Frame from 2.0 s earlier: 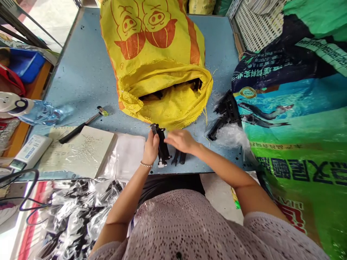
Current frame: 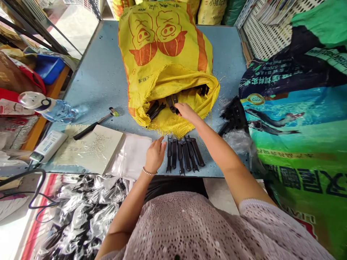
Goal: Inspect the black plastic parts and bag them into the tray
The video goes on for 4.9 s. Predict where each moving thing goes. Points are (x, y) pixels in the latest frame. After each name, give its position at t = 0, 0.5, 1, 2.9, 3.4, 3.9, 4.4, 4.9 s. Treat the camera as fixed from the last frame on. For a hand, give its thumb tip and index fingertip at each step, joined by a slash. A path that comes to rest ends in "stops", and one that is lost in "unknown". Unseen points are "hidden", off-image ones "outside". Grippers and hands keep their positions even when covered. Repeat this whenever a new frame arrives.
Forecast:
bunch of black plastic parts: (173, 103) (168, 147) (159, 142) (159, 156) (166, 150) (162, 150) (147, 141) (144, 140)
left hand: (162, 142)/(159, 137) (159, 139)/(166, 139) (152, 140)/(150, 132) (146, 148)/(152, 149) (151, 143)/(156, 141) (147, 153)/(142, 148) (131, 154)/(126, 154) (126, 154)/(119, 154)
right hand: (169, 105)/(169, 112) (159, 124)/(167, 127) (161, 150)/(166, 157) unknown

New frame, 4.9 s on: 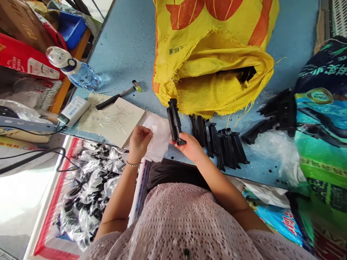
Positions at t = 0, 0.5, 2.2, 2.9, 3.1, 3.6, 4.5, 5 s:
bunch of black plastic parts: (175, 122) (162, 124) (127, 169) hidden hidden hidden hidden hidden
bunch of black plastic parts: (199, 130) (199, 130) (199, 130) (191, 135) (182, 126) (164, 124) (156, 138) hidden
small clear plastic bag: (156, 137) (154, 138) (129, 169) hidden hidden hidden hidden hidden
left hand: (147, 134)/(140, 133) (140, 137)/(146, 134) (121, 192)/(127, 186) unknown
right hand: (173, 134)/(171, 136) (162, 135)/(159, 135) (164, 172)/(156, 166) (192, 138)/(186, 129) (185, 145)/(182, 132) (164, 138)/(158, 135) (160, 160)/(158, 140) (206, 142)/(210, 139)

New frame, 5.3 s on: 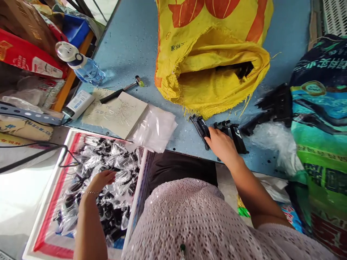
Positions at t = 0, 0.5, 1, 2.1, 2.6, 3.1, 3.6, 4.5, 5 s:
bunch of black plastic parts: (202, 130) (194, 123) (177, 128) (158, 131) hidden hidden hidden hidden hidden
bunch of black plastic parts: (227, 139) (227, 139) (227, 139) (227, 139) (227, 139) (222, 139) (217, 136) (165, 130) hidden
left hand: (111, 173)/(109, 179) (159, 126)/(156, 127) (142, 129)/(148, 118) (158, 160)/(167, 148) (105, 192)/(102, 199) (134, 171)/(132, 174) (157, 126)/(153, 128) (162, 157)/(174, 146) unknown
right hand: (202, 138)/(203, 133) (189, 135)/(184, 130) (174, 137)/(171, 137) (159, 143)/(156, 134) (176, 150)/(172, 147) (214, 148)/(221, 146) (210, 146)/(206, 139) (163, 142)/(162, 131) (202, 141)/(197, 136)

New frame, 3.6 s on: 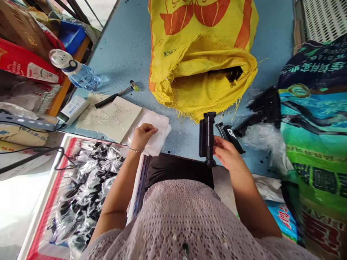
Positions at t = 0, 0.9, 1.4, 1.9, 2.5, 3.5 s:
bunch of black plastic parts: (207, 139) (156, 134) hidden hidden hidden hidden
bunch of black plastic parts: (230, 138) (230, 138) (230, 138) (224, 141) (169, 127) (164, 121)
left hand: (152, 130)/(148, 132) (156, 161)/(166, 150) unknown
right hand: (203, 148)/(199, 141) (157, 146)/(156, 134) (195, 143)/(191, 138) (221, 148)/(220, 146) (169, 137)/(165, 135) (161, 131)/(158, 131)

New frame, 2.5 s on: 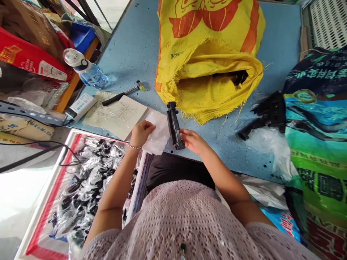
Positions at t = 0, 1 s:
bunch of black plastic parts: (175, 126) (170, 119)
right hand: (173, 136)/(169, 134) (165, 130)/(162, 130)

